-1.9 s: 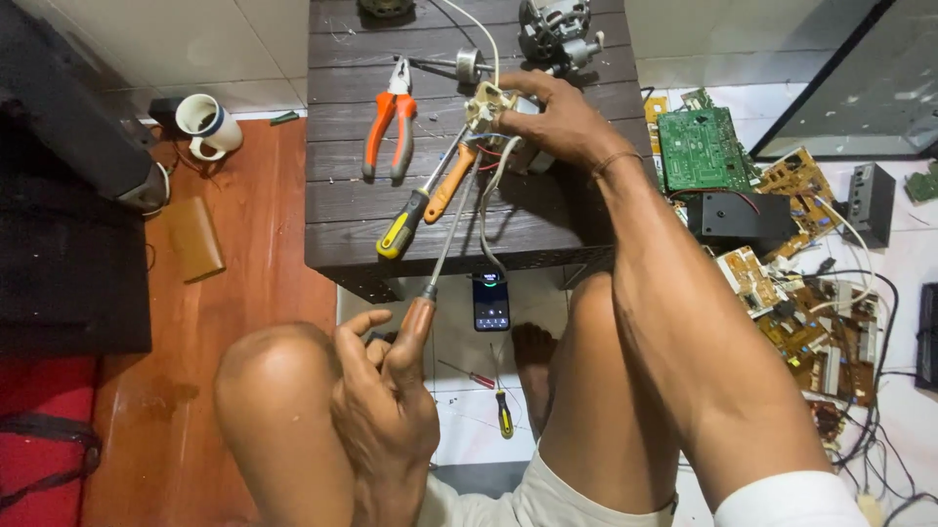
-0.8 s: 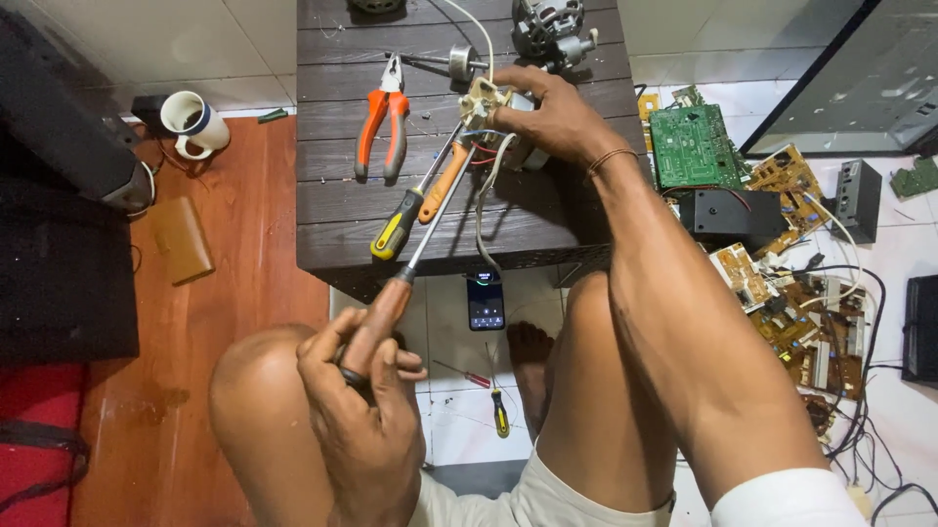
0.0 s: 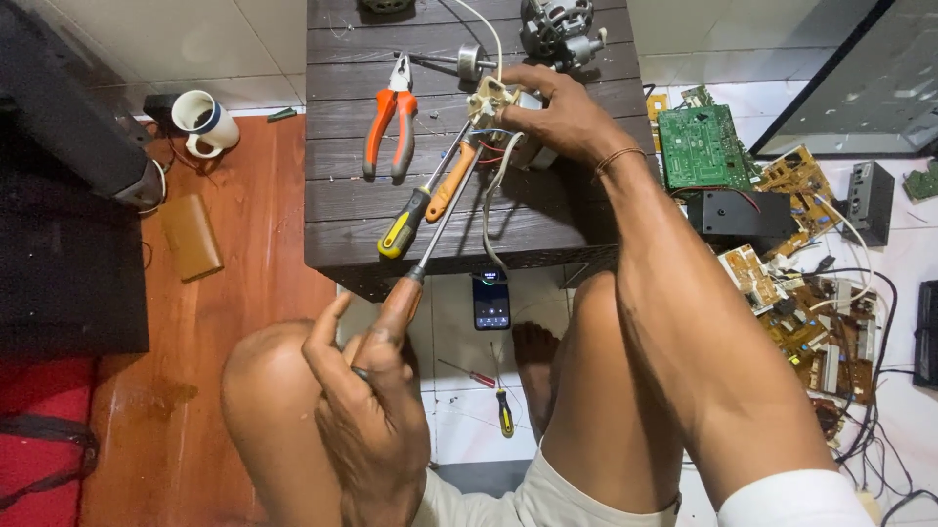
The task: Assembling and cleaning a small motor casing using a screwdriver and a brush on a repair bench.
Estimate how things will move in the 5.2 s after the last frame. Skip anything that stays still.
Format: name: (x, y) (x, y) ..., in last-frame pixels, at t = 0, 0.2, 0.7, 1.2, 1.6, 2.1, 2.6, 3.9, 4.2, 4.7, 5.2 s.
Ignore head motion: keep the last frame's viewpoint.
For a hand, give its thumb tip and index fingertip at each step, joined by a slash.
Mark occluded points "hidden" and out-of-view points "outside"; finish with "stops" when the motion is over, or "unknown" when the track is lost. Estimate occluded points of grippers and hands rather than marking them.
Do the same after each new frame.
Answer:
long screwdriver with brown handle: (419, 269) (419, 265) (422, 267) (408, 273) (420, 287) (395, 293) (395, 292) (437, 276) stops
left hand: (375, 337)/(347, 299) (403, 360)/(321, 308) (420, 356)/(333, 300) (371, 326)/(352, 301) (385, 335)/(362, 306) (337, 347)/(337, 325) (330, 358)/(344, 331) (407, 334)/(401, 306) stops
right hand: (498, 118)/(494, 81) (504, 119)/(495, 80) (504, 119)/(496, 80) (495, 118)/(492, 86) (495, 119)/(494, 84) (503, 121)/(492, 82) (503, 103)/(491, 85) (509, 88)/(494, 80) stops

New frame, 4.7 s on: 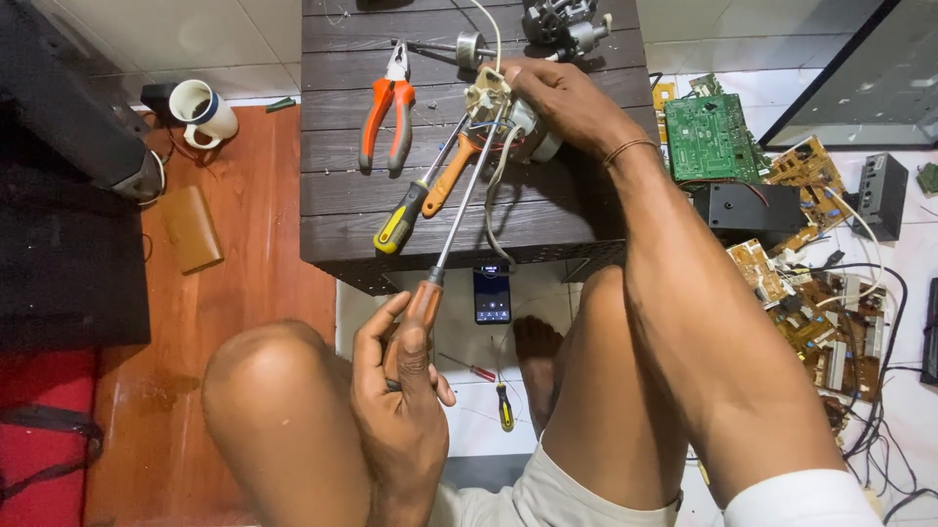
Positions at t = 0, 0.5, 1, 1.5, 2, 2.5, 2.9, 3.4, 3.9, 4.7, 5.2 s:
left hand: (412, 331)/(408, 299) (411, 331)/(404, 299) (414, 332)/(407, 297) (413, 330)/(406, 299) (449, 348)/(414, 304) (434, 330)/(424, 310) (439, 340)/(407, 310) (417, 354)/(400, 312) (418, 331)/(399, 303) (404, 331)/(402, 323) (426, 359)/(376, 316)

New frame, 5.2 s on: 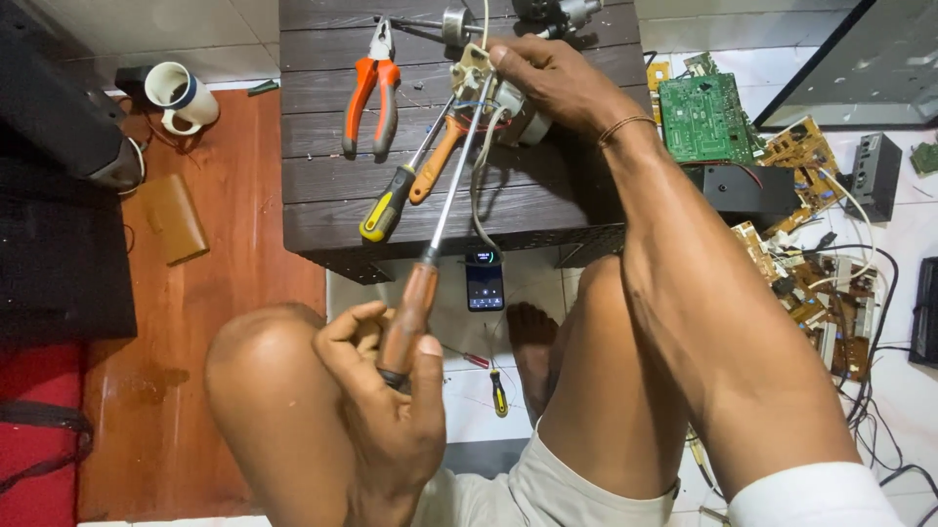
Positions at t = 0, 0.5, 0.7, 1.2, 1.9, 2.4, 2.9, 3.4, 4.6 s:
left hand: (422, 350)/(370, 307) (392, 333)/(363, 295) (432, 333)/(362, 282) (408, 329)/(356, 295) (411, 306)/(361, 297) (405, 346)/(386, 299) (358, 303)/(374, 278) (370, 312)/(386, 291) (410, 323)/(383, 299)

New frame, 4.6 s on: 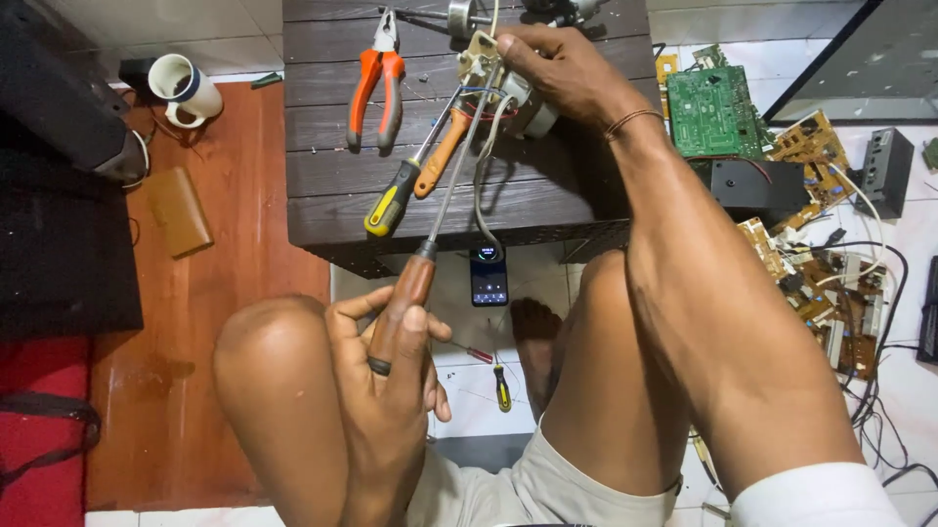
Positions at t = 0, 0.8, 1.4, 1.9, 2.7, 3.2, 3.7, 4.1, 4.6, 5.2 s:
long screwdriver with brown handle: (428, 246) (417, 233) (415, 234) (420, 232) (412, 231) (416, 236) (409, 232) (413, 236) (424, 249) (382, 269)
left hand: (415, 318)/(387, 294) (371, 312)/(382, 281) (371, 327)/(381, 281) (393, 326)/(334, 273) (370, 316)/(311, 265) (402, 322)/(338, 272) (375, 312)/(301, 268) (390, 309)/(350, 270) (390, 303)/(361, 268) (370, 322)/(354, 296)

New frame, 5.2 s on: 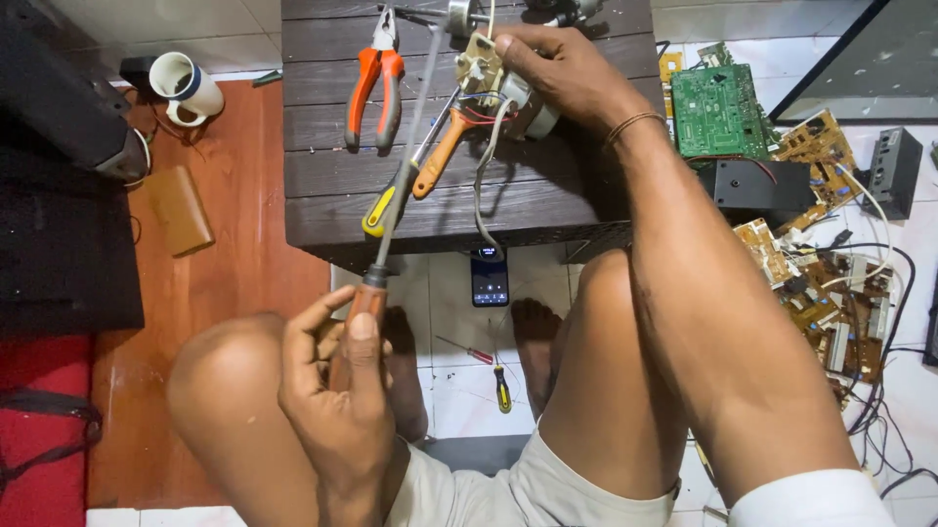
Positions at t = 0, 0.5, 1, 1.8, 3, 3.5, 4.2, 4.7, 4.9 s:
long screwdriver with brown handle: (377, 272) (388, 276) (382, 282) (401, 286) (400, 263) stops
left hand: (364, 326)/(349, 299) (383, 317)/(368, 299) (383, 323)/(361, 306) (401, 336)/(371, 312) (405, 310)/(374, 288) stops

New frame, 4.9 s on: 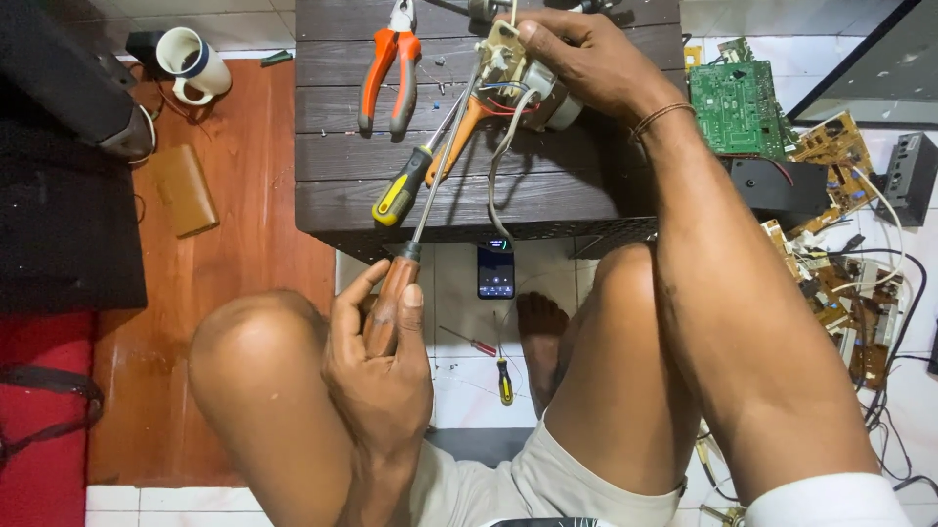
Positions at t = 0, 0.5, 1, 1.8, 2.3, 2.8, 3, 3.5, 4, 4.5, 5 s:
long screwdriver with brown handle: (412, 249) (408, 249) (403, 249) (409, 249) (406, 252) (389, 245) (398, 245) (376, 227) (381, 219) stops
left hand: (414, 297)/(383, 274) (406, 294)/(382, 273) (396, 289)/(379, 275) (401, 288)/(378, 270) (369, 287)/(395, 317) (362, 295)/(333, 275) (367, 312)/(326, 279) (337, 305)/(272, 277) (340, 294)/(287, 258) (336, 290)/(259, 257) (340, 288)/(254, 249)
right hand: (521, 34)/(507, 21) (526, 34)/(510, 23) (519, 36)/(505, 21) (511, 46)/(496, 29) (513, 50)/(495, 35) (516, 51)/(496, 39) (523, 49)/(504, 39) (519, 54)/(500, 40) (523, 53)/(503, 40) stops

